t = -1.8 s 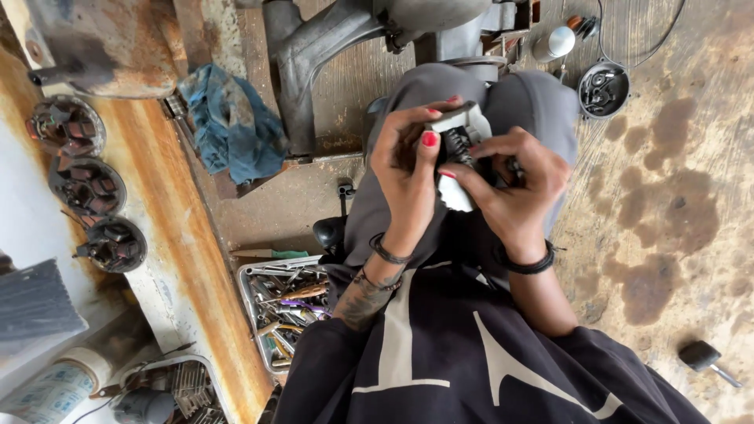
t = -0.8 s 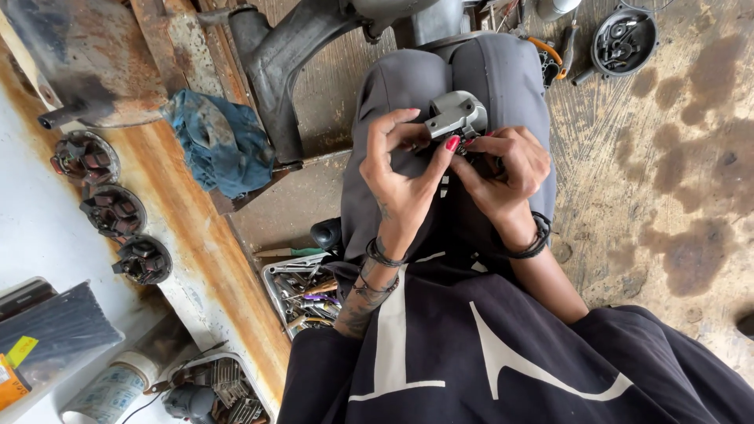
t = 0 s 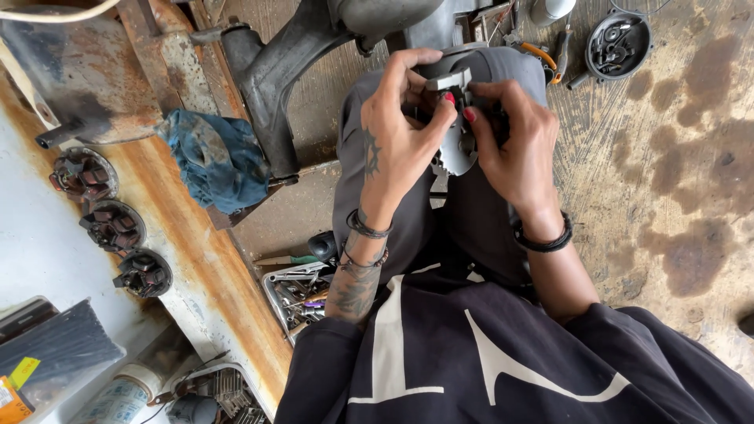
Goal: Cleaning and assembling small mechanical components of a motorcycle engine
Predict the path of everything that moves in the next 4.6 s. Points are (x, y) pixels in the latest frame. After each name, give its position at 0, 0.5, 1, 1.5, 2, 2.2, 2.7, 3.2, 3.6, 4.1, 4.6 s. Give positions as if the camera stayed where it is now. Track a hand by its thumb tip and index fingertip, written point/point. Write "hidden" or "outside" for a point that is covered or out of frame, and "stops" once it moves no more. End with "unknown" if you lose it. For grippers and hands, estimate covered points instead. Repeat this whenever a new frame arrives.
silver gear selector assembly with notched disc: (454, 118) (462, 109) (466, 115) (463, 128) (450, 136) (455, 126) (471, 125) (477, 133) (483, 143) (480, 148) (479, 153)
metal coil spring: (456, 127) (459, 110) (440, 125) (433, 131) (427, 137) (425, 139) (449, 88) (439, 95) (438, 96) (418, 111) (366, 164)
small black roller lever: hidden hidden hidden hidden (488, 149) (491, 135) (531, 123) (544, 144) (548, 161) (536, 166) (523, 174)
left hand: (451, 103)/(438, 58) (474, 114)/(464, 71) (455, 120)/(454, 70) (435, 119)/(431, 64) (438, 154)/(425, 126) (449, 131)/(450, 105) (459, 105)/(468, 73) (473, 96)/(464, 81) (474, 108)/(466, 86) (455, 118)/(459, 94) (424, 162)/(411, 147)
right hand: (477, 113)/(479, 94) (482, 125)/(486, 100) (481, 129)/(486, 105) (516, 146)/(485, 97) (471, 152)/(485, 141) (475, 139)/(488, 130) (516, 120)/(535, 113) (532, 141)/(555, 141) (537, 162)/(561, 156) (527, 170)/(552, 161) (520, 186)/(554, 165)

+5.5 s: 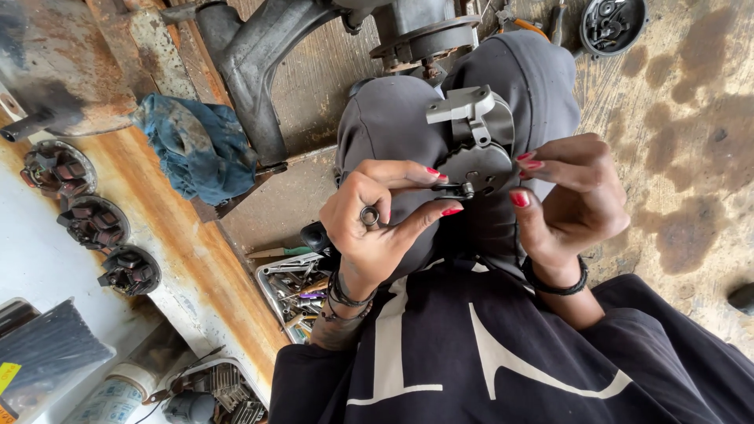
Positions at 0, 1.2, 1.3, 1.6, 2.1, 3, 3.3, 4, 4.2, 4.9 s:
silver gear selector assembly with notched disc: (479, 141) (481, 112) (478, 113) (459, 128) (485, 98) (474, 130) (471, 123) stops
metal coil spring: (370, 217) (377, 199) (382, 231) (374, 232) (361, 201) (388, 234) (350, 235) (366, 209) (374, 211) (361, 169)
small black roller lever: (454, 190) (412, 201) (419, 233) (432, 245) (426, 202) (428, 223) (425, 223) (461, 205) (471, 208) (430, 128)
left hand: (454, 206)/(387, 209) (441, 211)/(385, 200) (445, 238)/(394, 231) (444, 254)/(386, 239) (444, 212)/(378, 194) (443, 232)/(390, 232) (429, 228)/(370, 229) (455, 203)/(383, 204) (465, 208)/(393, 207) (429, 146)/(379, 158)
right hand: (516, 185)/(531, 171) (472, 102)/(495, 39) (469, 102)/(491, 47) (457, 135)/(472, 74) (480, 86)/(509, 29) (461, 140)/(478, 76) (522, 120)/(527, 79) (460, 229)/(481, 204) (465, 232)/(489, 212) (519, 177)/(531, 171)

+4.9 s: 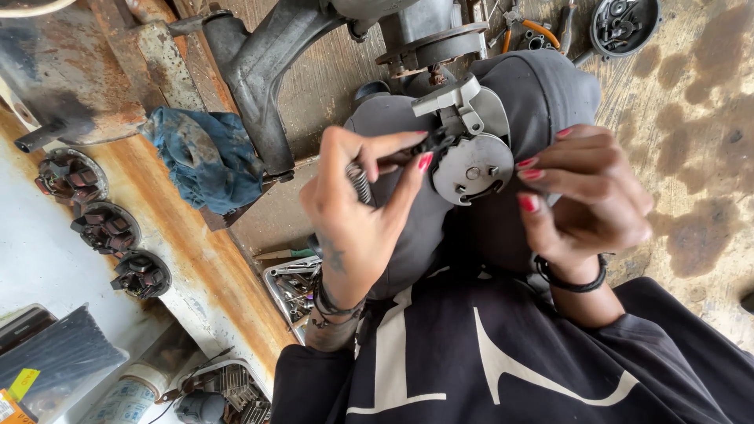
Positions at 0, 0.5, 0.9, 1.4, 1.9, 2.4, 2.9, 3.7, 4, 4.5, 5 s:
metal coil spring: (359, 184) (384, 149) (389, 137) (395, 162) (383, 148) (386, 158) (385, 165) (387, 169) (379, 174) (389, 174) (394, 181)
small black roller lever: (429, 143) (453, 128) (465, 128) (461, 124) (459, 132) (460, 133) (459, 132) (463, 133) stops
left hand: (428, 159)/(377, 174) (441, 131)/(392, 135) (454, 130)/(397, 122) (454, 132)/(412, 141) (451, 139)/(393, 133) (459, 152)/(397, 145) (458, 154)/(399, 156) (459, 155)/(399, 160) (439, 144)/(395, 163) (428, 151)/(403, 166) (450, 161)/(412, 173)
right hand: (520, 188)/(533, 182) (491, 175)/(505, 154) (486, 169)/(496, 151) (489, 145)/(497, 130) (470, 148)/(485, 130) (467, 137)/(483, 122) (474, 132)/(485, 123) (484, 130)/(490, 71) (497, 133)/(478, 77) (495, 135)/(478, 82) (493, 132)/(482, 82)

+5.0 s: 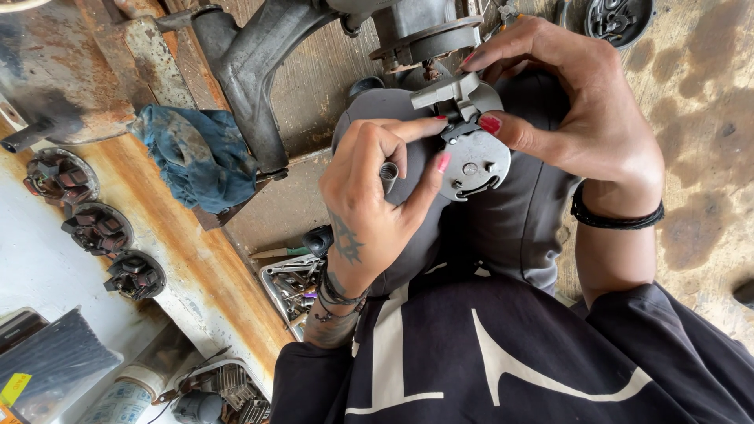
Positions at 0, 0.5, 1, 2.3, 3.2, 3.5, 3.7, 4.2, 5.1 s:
silver gear selector assembly with notched disc: (469, 137) (467, 136) (468, 134) (481, 134) (485, 139) (481, 136) (466, 140) (454, 147) (454, 147)
metal coil spring: (388, 177) (351, 171) (364, 169) (351, 150) (350, 164) (348, 170) (353, 176) (368, 194) (378, 203)
small black roller lever: (458, 130) (431, 125) (445, 127) (437, 130) (437, 142) (435, 143) (436, 144) (436, 144) (441, 152)
left hand: (444, 155)/(405, 168) (424, 144)/(366, 163) (438, 138)/(387, 154) (442, 140)/(372, 155) (426, 144)/(380, 167) (427, 151)/(373, 173) (428, 150)/(382, 173) (422, 152)/(379, 185) (433, 161)/(390, 195)
right hand: (488, 125)/(476, 74) (477, 125)/(473, 67) (484, 119)/(477, 66) (475, 125)/(459, 69) (481, 124)/(451, 79) (474, 125)/(454, 74) (483, 122)/(464, 74) (501, 105)/(487, 67) (546, 52)/(565, 13)

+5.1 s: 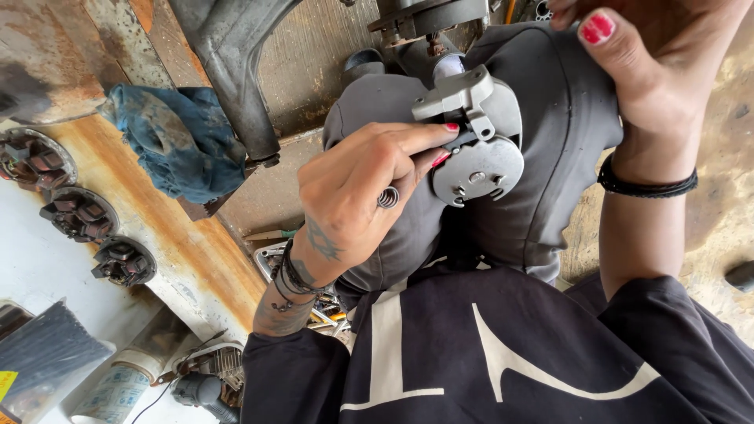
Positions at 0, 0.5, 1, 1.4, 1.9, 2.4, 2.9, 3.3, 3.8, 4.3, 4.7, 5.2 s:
silver gear selector assembly with notched disc: (477, 138) (481, 133) (486, 127) (488, 125) (470, 119) (467, 106) (462, 125) (466, 112) (458, 127) (460, 146) (462, 150) (468, 134)
metal coil spring: (388, 198) (401, 214) (397, 213) (401, 210) (401, 196) (419, 191) (499, 155) (482, 138) (519, 114) (464, 111) (460, 115) (520, 118)
small black roller lever: (461, 140) (460, 137) (465, 134) (467, 132) (457, 129) (456, 127) (462, 129) (451, 133) (454, 132) (442, 140) (442, 140) (460, 127)
left hand: (450, 150)/(402, 190) (470, 163)/(417, 189) (468, 162)/(413, 202) (469, 162)/(414, 197) (446, 185)/(410, 186) (428, 202)/(427, 185) (472, 201)/(433, 149) (455, 151)/(408, 144) (466, 144)/(408, 123) (465, 141)/(409, 118) (462, 139)/(412, 118) (460, 139)/(423, 116)
right hand: (580, 24)/outside outside (667, 9)/outside (693, 32)/(703, 17) (448, 191)/(450, 202) (426, 194)/(431, 195) (475, 188)/(506, 125) (464, 167)/(483, 101) (494, 139)/(561, 96) (468, 107)/(482, 101) (479, 114)/(479, 102) (536, 121)/(552, 76)

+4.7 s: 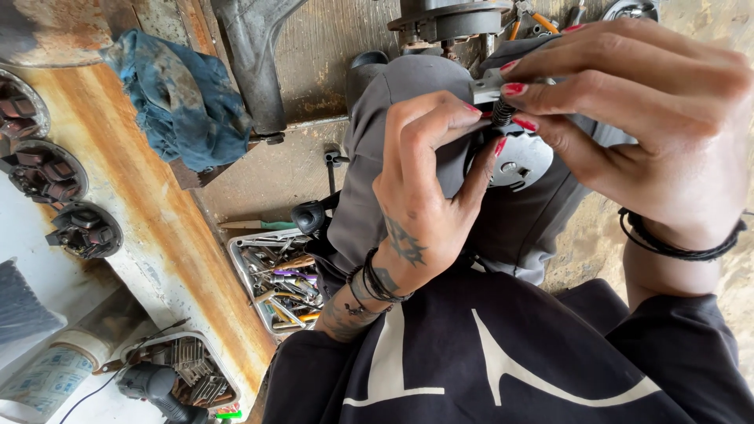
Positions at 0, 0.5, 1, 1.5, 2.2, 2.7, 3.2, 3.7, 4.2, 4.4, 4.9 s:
silver gear selector assembly with notched disc: (514, 141) (523, 125) (528, 114) stops
metal coil spring: (503, 112) (558, 121) (566, 176) (524, 216) (514, 241) (517, 262) (521, 276) (517, 284) (483, 242) (435, 206) (417, 196)
small black roller lever: (489, 131) (509, 120) (509, 114) (509, 114) (509, 114) (509, 114) (509, 114) (509, 114) (509, 114) (509, 114) hidden
left hand: (499, 136)/(466, 105) (498, 135)/(476, 105) (532, 190)/(496, 147) (546, 247)/(534, 178) (501, 269)/(511, 218) (516, 265)/(522, 250) (516, 278)/(528, 259) (516, 286)/(524, 267) (483, 243)/(497, 198) (430, 203)/(440, 171) (423, 208)/(424, 156)
right hand: (520, 113)/(526, 101) (575, 125)/(594, 85) (566, 211)/(599, 146) (546, 241)/(540, 189) (507, 258)/(524, 223) (508, 271)/(530, 250) (504, 284)/(537, 271) (498, 283)/(531, 273) (526, 229)/(561, 185) (524, 151)/(530, 130) (537, 80)/(528, 87)

